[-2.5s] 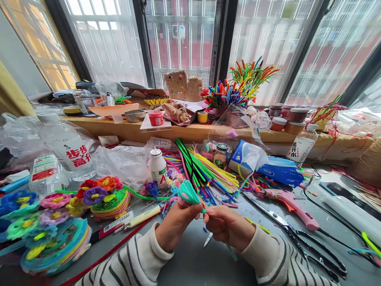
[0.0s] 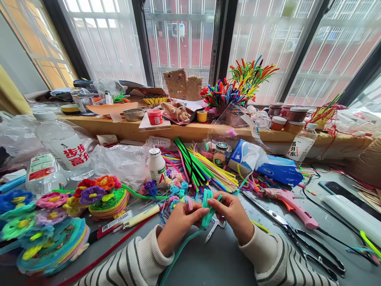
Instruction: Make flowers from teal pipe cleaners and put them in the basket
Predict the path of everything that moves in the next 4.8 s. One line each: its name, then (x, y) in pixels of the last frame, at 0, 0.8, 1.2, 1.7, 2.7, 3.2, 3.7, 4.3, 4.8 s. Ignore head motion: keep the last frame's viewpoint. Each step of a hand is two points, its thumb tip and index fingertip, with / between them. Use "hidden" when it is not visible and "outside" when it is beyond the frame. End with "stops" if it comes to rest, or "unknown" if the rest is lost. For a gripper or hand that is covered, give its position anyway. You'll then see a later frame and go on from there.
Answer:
folded teal pipe cleaner: (207, 207) (212, 206) (211, 208) (214, 208) (215, 203) (199, 193) (203, 192) (222, 202) (230, 185)
small pink pipe cleaner piece: (190, 203) (194, 210) (195, 211) (200, 212) (188, 202) (185, 197) (182, 195) (196, 210) (185, 198)
left hand: (209, 210)/(204, 222) (214, 223)/(212, 234) (214, 223)/(215, 232) (215, 224)/(219, 234) (205, 203)/(212, 205) (204, 203)/(202, 206) (202, 202)/(202, 201) (212, 218)/(210, 230) (199, 199)/(202, 206)
right hand: (209, 201)/(212, 206) (207, 203)/(204, 211) (208, 200)/(208, 212) (212, 195)/(211, 209) (214, 184)/(214, 197) (253, 203)/(252, 207) (296, 237)/(293, 230) (218, 192)/(214, 206) (235, 175)/(228, 184)

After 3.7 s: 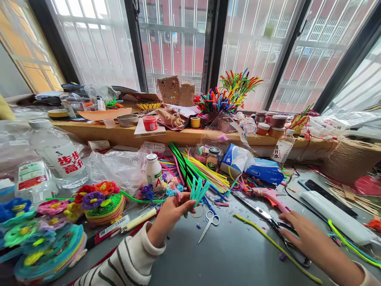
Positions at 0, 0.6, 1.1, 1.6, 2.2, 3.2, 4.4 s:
folded teal pipe cleaner: (198, 193) (214, 201) (221, 185) (221, 182) (237, 177) hidden (202, 195)
small pink pipe cleaner piece: (179, 196) (192, 209) (181, 199) (183, 199) (173, 194) hidden (184, 197)
left hand: (197, 202)/(196, 201) (206, 216)/(205, 227) (194, 199)/(197, 206) (193, 202)/(196, 205) (184, 193)/(187, 195) unknown
right hand: (277, 228)/(276, 222) (211, 192)/(208, 205) (226, 176)/(219, 184) (225, 172)/(221, 181) (245, 168)/(238, 173) (205, 190)/(198, 191) (201, 193)/(201, 196)

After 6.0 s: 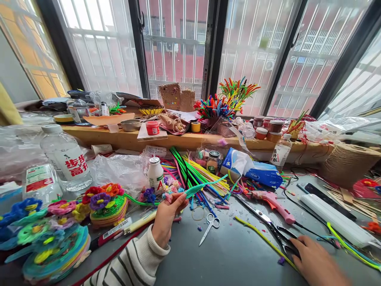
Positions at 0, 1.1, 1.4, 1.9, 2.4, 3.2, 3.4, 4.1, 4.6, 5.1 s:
folded teal pipe cleaner: (195, 190) (190, 181) (189, 180) (201, 188) (205, 191) (205, 195) stops
large black-handled scissors: (273, 227) (235, 233) (220, 232) (214, 231) (211, 233) (209, 235) (211, 235) (210, 234) (211, 235) (208, 228)
small pink pipe cleaner piece: (168, 198) (166, 196) (165, 194) (173, 194) (174, 195) (175, 199) (175, 198) (175, 197) (175, 197) (178, 199)
left hand: (188, 195)/(185, 195) (181, 192)/(179, 193) (179, 190)/(178, 191) (190, 196)/(188, 199) (192, 198)/(190, 202) (193, 199)/(191, 204) (193, 199)/(191, 204) (193, 199)/(190, 205) stops
right hand: (292, 249)/(287, 246) (280, 285)/(242, 254) (249, 267)/(224, 249) (238, 266)/(216, 251) (240, 283)/(212, 262) (240, 276)/(209, 265) (237, 281)/(210, 267) (225, 271)/(214, 267) (221, 275)/(221, 272) (225, 261)/(218, 264)

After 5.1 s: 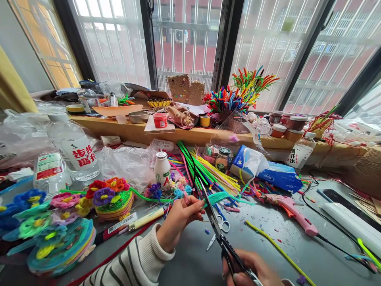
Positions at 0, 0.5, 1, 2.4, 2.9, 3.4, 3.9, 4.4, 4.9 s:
folded teal pipe cleaner: (217, 197) (219, 200) (219, 201) (211, 211) (210, 210) (211, 210) (211, 208) (210, 204) (209, 204)
right hand: (240, 278)/(228, 275) (242, 281)/(230, 273) (241, 280)/(229, 270) (246, 278)/(237, 272) (244, 268)/(234, 267) (239, 271)/(233, 270) (253, 277)/(234, 266) (260, 283)/(227, 265) (269, 285)/(238, 273)

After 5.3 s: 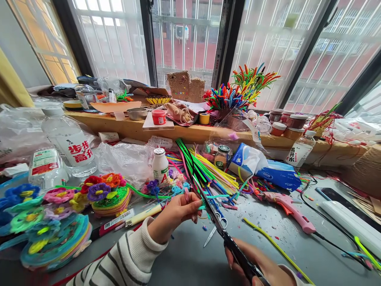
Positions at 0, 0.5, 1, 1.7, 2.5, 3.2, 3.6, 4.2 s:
folded teal pipe cleaner: (207, 203) (207, 200) (208, 190) (217, 194) (212, 196) (203, 203) (203, 203) (207, 204)
large black-handled scissors: (224, 234) (225, 234) (228, 234) (226, 236) (224, 236) (240, 241) (236, 244) (233, 245)
small pink pipe cleaner piece: (186, 195) (183, 192) (180, 190) (180, 190) (182, 193) (171, 186) (178, 186) (186, 193)
left hand: (203, 203)/(197, 209) (202, 198)/(198, 202) (198, 195)/(196, 199) (198, 195)/(195, 202) (200, 197)/(198, 202) (188, 187)/(186, 185) (197, 195)/(196, 191) (208, 211)/(201, 201)
right hand: (260, 283)/(234, 269) (255, 272)/(232, 265) (268, 285)/(234, 269) outside/(232, 266) (248, 277)/(227, 268) (243, 271)/(248, 268) (252, 281)/(243, 258) (212, 223)/(208, 200)

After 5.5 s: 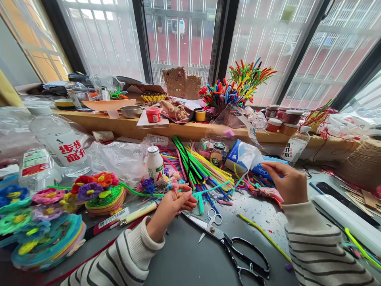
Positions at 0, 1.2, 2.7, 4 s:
folded teal pipe cleaner: (200, 199) (189, 183) (209, 196) (184, 187)
small pink pipe cleaner piece: (175, 187) (175, 191) (189, 207) (171, 193)
left hand: (193, 192)/(190, 190) (193, 194)/(194, 196) (208, 211)/(210, 218) (190, 193)/(185, 198)
right hand: (264, 167)/(261, 165) (195, 210)/(200, 214) (210, 189)/(214, 200) (198, 205)/(197, 215)

